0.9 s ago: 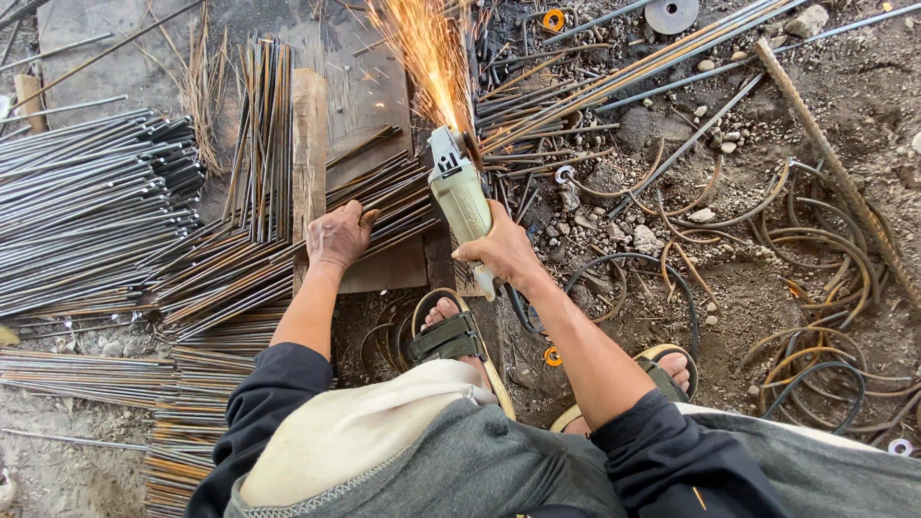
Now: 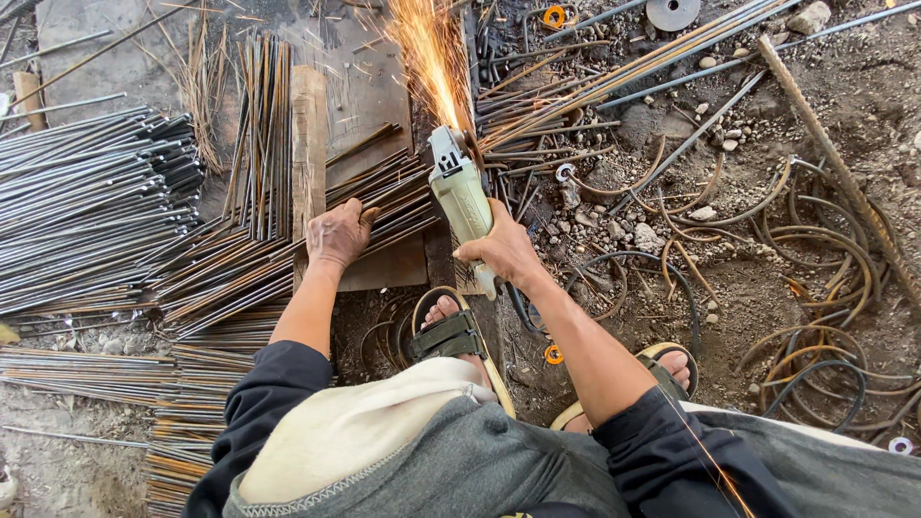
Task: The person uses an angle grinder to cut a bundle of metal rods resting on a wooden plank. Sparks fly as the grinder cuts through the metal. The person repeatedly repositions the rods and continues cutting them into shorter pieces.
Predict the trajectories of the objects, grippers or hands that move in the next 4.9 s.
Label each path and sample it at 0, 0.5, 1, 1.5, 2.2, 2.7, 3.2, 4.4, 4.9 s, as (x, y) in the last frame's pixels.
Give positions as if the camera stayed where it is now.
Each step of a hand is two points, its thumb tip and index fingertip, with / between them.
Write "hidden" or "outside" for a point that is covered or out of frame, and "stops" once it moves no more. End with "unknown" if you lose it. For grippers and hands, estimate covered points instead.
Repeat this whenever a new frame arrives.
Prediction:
angle grinder: (462, 197) (477, 188) (628, 118) (703, 177) (697, 172) (883, 181) outside outside (857, 158)
bundle of short metal rods: (396, 191) (393, 192) (373, 203) (262, 147) (238, 118) hidden hidden hidden hidden
bundle of long metal rods: (633, 72) (644, 63) (644, 63) (644, 63) (644, 63) (644, 63) (678, 35) outside (557, 66)
left hand: (376, 208)/(354, 218) (376, 208)/(354, 218) (367, 207)/(355, 222) (261, 155)/(268, 173) (230, 115)/(236, 134) (518, 3)/(516, 22) (572, 92)/(565, 83) (593, 32)/(576, 55) (350, 174)/(340, 189)
right hand: (455, 258)/(479, 205) (470, 257)/(495, 199) (616, 200)/(628, 142) (689, 265)/(689, 222) (692, 264)/(682, 233) outside/(840, 153) outside/(896, 195) outside/(878, 110) (872, 212)/(791, 190)

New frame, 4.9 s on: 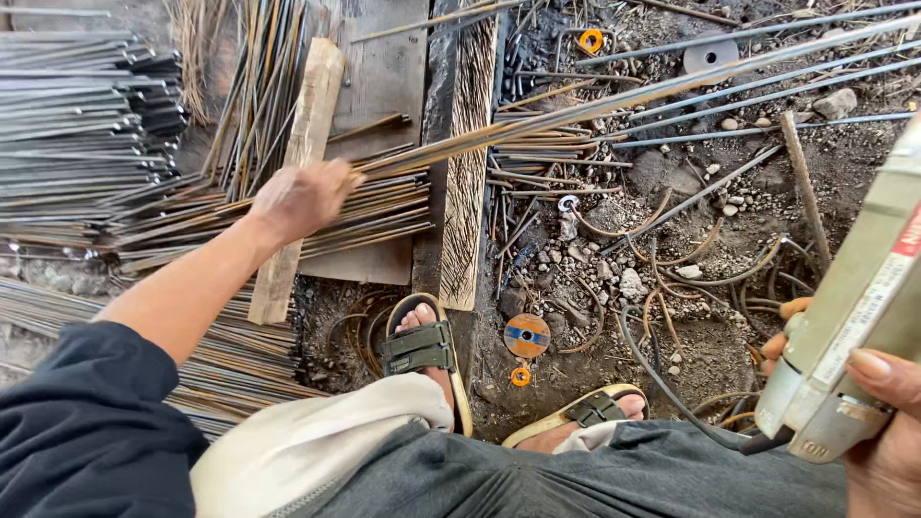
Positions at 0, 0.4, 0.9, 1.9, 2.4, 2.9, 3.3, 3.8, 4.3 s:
angle grinder: (861, 302) (732, 246) (613, 203) (449, 214) (443, 214) (446, 215) (447, 217) (456, 230) (454, 229)
bundle of long metal rods: (590, 109) (544, 163) (505, 173) (584, 144) stops
left hand: (358, 179)/(344, 191) (335, 232)/(321, 240) (362, 225)/(343, 228) (363, 223)/(336, 225) stops
right hand: (863, 365)/(790, 307) (715, 326)/(700, 264) (585, 287)/(593, 226) (435, 276)/(476, 219) (431, 276)/(472, 219) (433, 275)/(471, 220) (432, 278)/(472, 223) (444, 294)/(476, 245) (445, 294)/(474, 243)

